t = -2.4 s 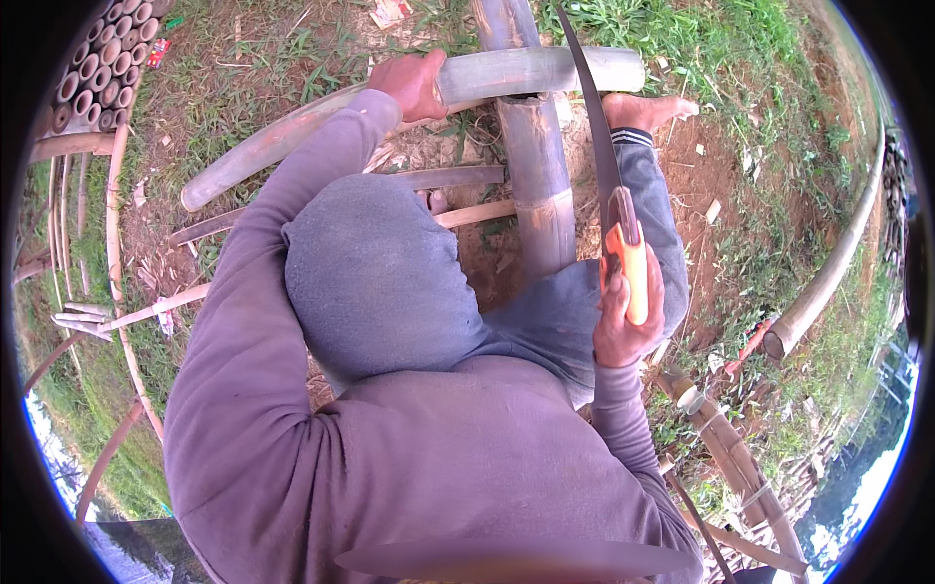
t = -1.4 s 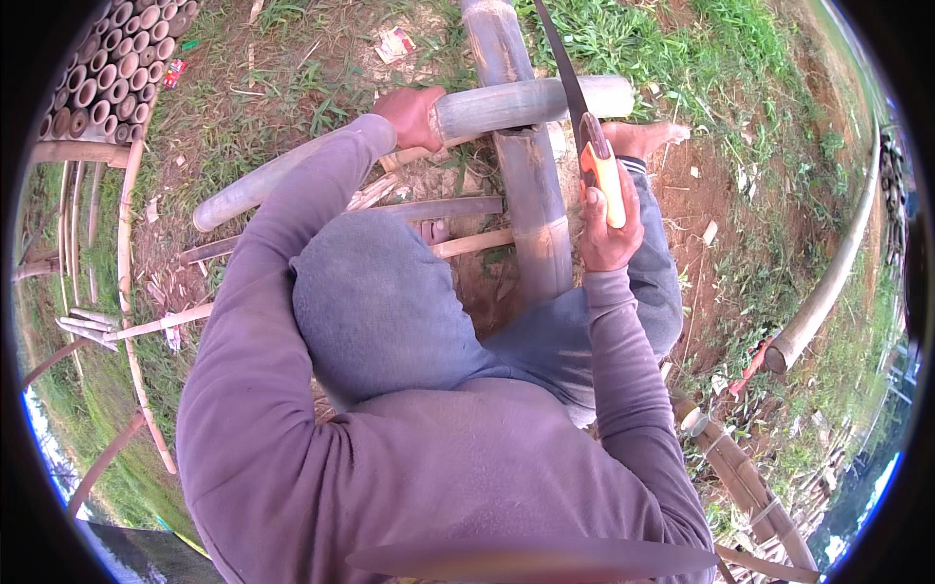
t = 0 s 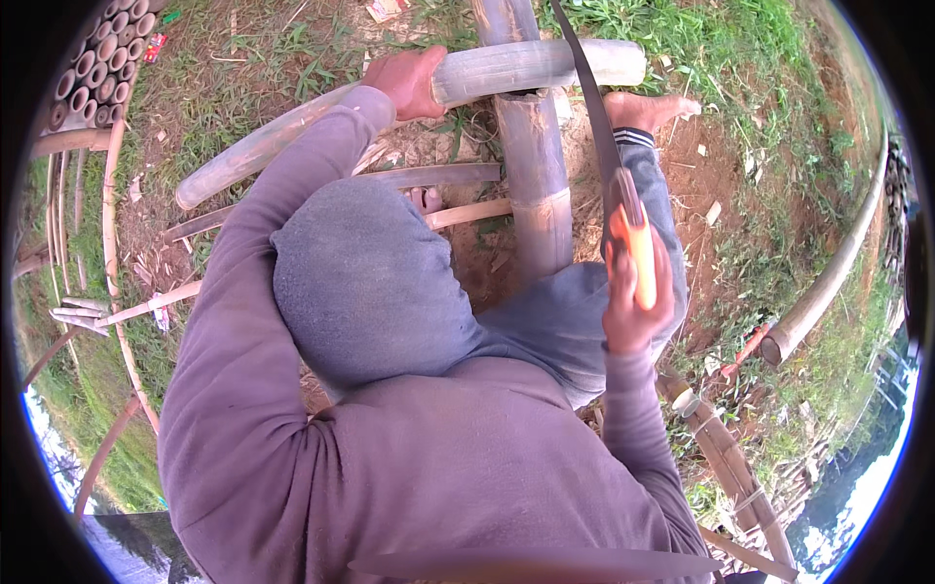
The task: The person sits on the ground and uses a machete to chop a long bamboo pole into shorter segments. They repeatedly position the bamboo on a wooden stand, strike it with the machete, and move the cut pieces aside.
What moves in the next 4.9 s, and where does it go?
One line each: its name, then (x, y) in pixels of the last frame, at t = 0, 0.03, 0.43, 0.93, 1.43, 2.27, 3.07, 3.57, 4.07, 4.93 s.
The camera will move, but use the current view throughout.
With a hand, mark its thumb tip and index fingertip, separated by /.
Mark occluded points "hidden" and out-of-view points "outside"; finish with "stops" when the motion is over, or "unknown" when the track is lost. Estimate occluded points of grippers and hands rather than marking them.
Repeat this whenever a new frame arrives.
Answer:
hand saw with orange handle: (611, 164) (602, 135) (606, 107) (707, 151) (695, 177) stops
grey-green bamboo length: (348, 102) (349, 100) (328, 101) (410, 87) (397, 95) (425, 32) hidden (733, 532) (594, 488) (530, 457)
left hand: (435, 108)/(439, 59) (435, 110)/(438, 62) (434, 106)/(446, 59) (431, 106)/(441, 47) (426, 110)/(437, 49) (387, 77)/(400, 25) unknown
right hand: (625, 230)/(648, 204) (621, 210)/(643, 186) (632, 178)/(644, 158) (673, 170)/(695, 166) (609, 46)/(639, 34) (629, 539)/(630, 537) (568, 374)/(755, 360) outside unknown

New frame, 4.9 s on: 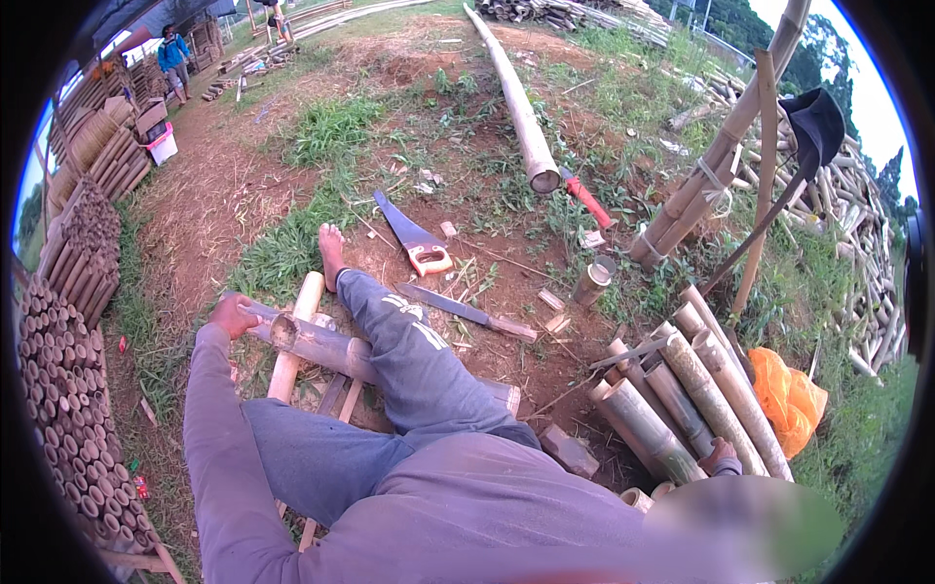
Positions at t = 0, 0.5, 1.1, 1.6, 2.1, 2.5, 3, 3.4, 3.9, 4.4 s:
grey-green bamboo length: (660, 441) (605, 456) hidden hidden hidden hidden hidden hidden hidden hidden
right hand: (703, 462)/(716, 442) (844, 259)/(883, 180) (232, 346)/(145, 226) (218, 251)/(168, 180) (301, 229)/(233, 141) (368, 331)/(357, 312) (371, 343)/(362, 329) (378, 347)/(370, 336) stops

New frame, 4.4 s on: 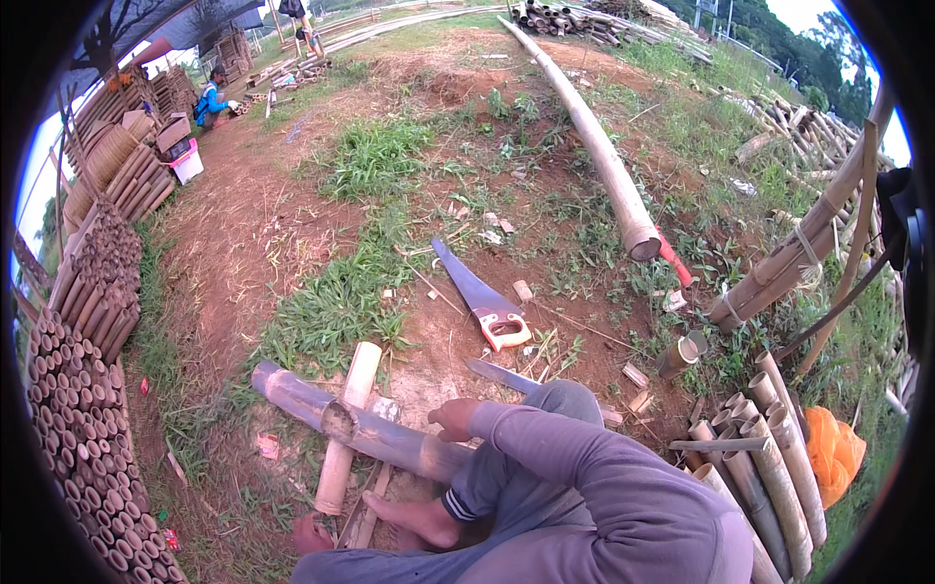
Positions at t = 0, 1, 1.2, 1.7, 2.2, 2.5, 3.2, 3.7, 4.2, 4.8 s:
long pale bamboo pole: (596, 139) (596, 139) (578, 124) (562, 139) (470, 169) (427, 193) (342, 314) (336, 384) (334, 455) (293, 459)
left hand: (323, 527)/(316, 513) (307, 498)/(298, 478) (305, 523)/(296, 509) (312, 531)/(303, 519) (329, 454)/(315, 432) (408, 351)/(386, 333) (306, 559)/(265, 512) outside outside outside
right hand: (442, 436)/(432, 422) (510, 274)/(527, 248) (615, 227)/(643, 208) (595, 258)/(626, 246) (432, 326)/(471, 321) (378, 383)/(420, 365) (408, 332)/(418, 338) (329, 390)/(320, 406) (392, 319)/(403, 333) (306, 459)/(317, 461)

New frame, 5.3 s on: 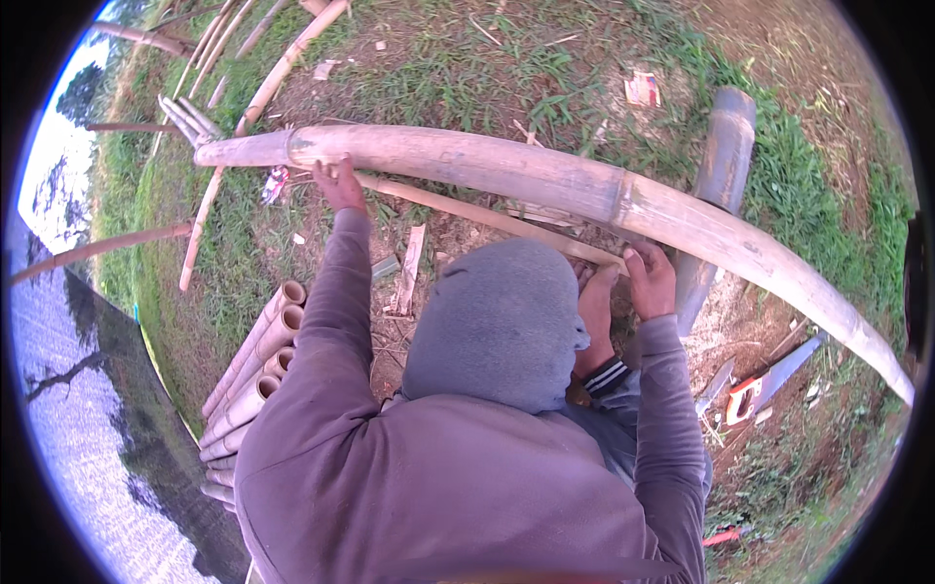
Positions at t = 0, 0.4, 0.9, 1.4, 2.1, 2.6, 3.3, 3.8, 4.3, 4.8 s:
hand saw with orange handle: (771, 380) (771, 380) (771, 380) (771, 380) (771, 380) (771, 380) (771, 380) (777, 373) (759, 375) (784, 444)
long pale bamboo pole: (584, 190) (575, 167) stops
thin bamboo measuring strip: (446, 204) (383, 191) (384, 192) (408, 227) (369, 183) (407, 174) (586, 193) (606, 181) (637, 179) (631, 186)
left hand: (344, 154)/(319, 160) (458, 225)/(452, 200) (456, 225)/(444, 202) (421, 240)/(402, 219) (479, 206)/(457, 179) (526, 215)/(503, 186) (530, 193)/(531, 159) (521, 172)/(529, 140) (507, 164)/(525, 137) (528, 166)/(545, 141)
right hand: (624, 252)/(631, 245) (603, 269)/(617, 235) (623, 212)/(629, 225) (607, 233)/(628, 210) (692, 271)/(713, 241) (727, 283)/(741, 257) (756, 289)/(788, 276) (713, 401)/(736, 399) (704, 393)/(719, 387) (768, 464)/(770, 464)

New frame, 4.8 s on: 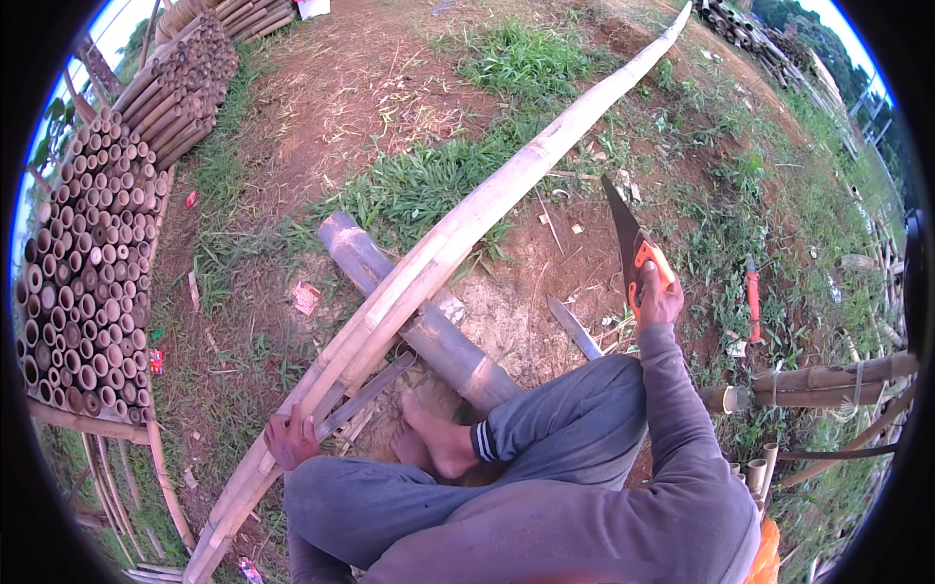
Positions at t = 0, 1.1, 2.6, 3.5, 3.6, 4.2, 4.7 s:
hand saw with orange handle: (631, 245) (496, 265) (475, 237) (499, 240) (498, 240) (435, 275) (393, 301)
long pale bamboo pole: (446, 234) (446, 234) (446, 234) (400, 292) (398, 290) (352, 287) (369, 269)
thin bamboo measuring strip: (339, 365) (313, 397) (318, 402) (373, 455) stops
left hand: (309, 423)/(294, 403) (307, 426)/(293, 405) (309, 435)/(293, 416) (351, 392)/(327, 343) (346, 394)/(323, 345) (284, 409)/(259, 364) (361, 305)/(332, 268)
right hand: (648, 264)/(651, 260) (553, 296)/(554, 274) (521, 263)/(525, 248) (550, 276)/(553, 267) (549, 277)/(553, 268) (503, 317)/(503, 300) (457, 347)/(462, 316)

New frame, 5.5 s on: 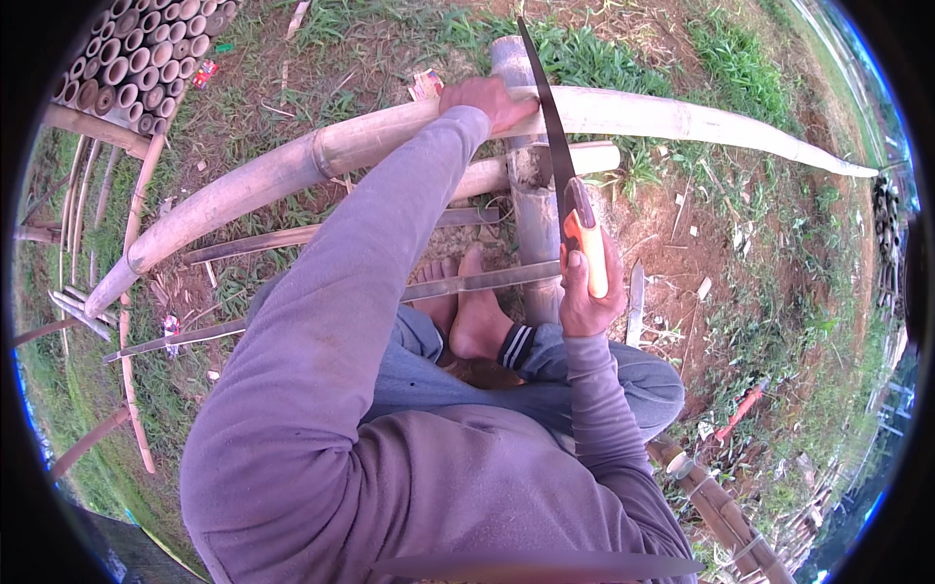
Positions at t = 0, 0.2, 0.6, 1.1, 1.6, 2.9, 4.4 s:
hand saw with orange handle: (564, 168) (567, 187) (562, 129) (562, 127) (562, 125) (569, 197) (559, 112)
long pale bamboo pole: (519, 111) (518, 115) (522, 114) (524, 111) (501, 115) (473, 119) (485, 115)
left hand: (535, 104)/(494, 98) (536, 106)/(495, 96) (538, 107)/(497, 96) (536, 111)/(498, 95) (378, 171)/(369, 111) (374, 169)/(364, 121) (377, 165)/(372, 112)
right hand: (573, 255)/(600, 229) (577, 276)/(599, 249) (575, 206)/(594, 186) (567, 206)/(590, 183) (571, 192)/(591, 166) (597, 290)/(612, 261) (581, 184)/(596, 161)

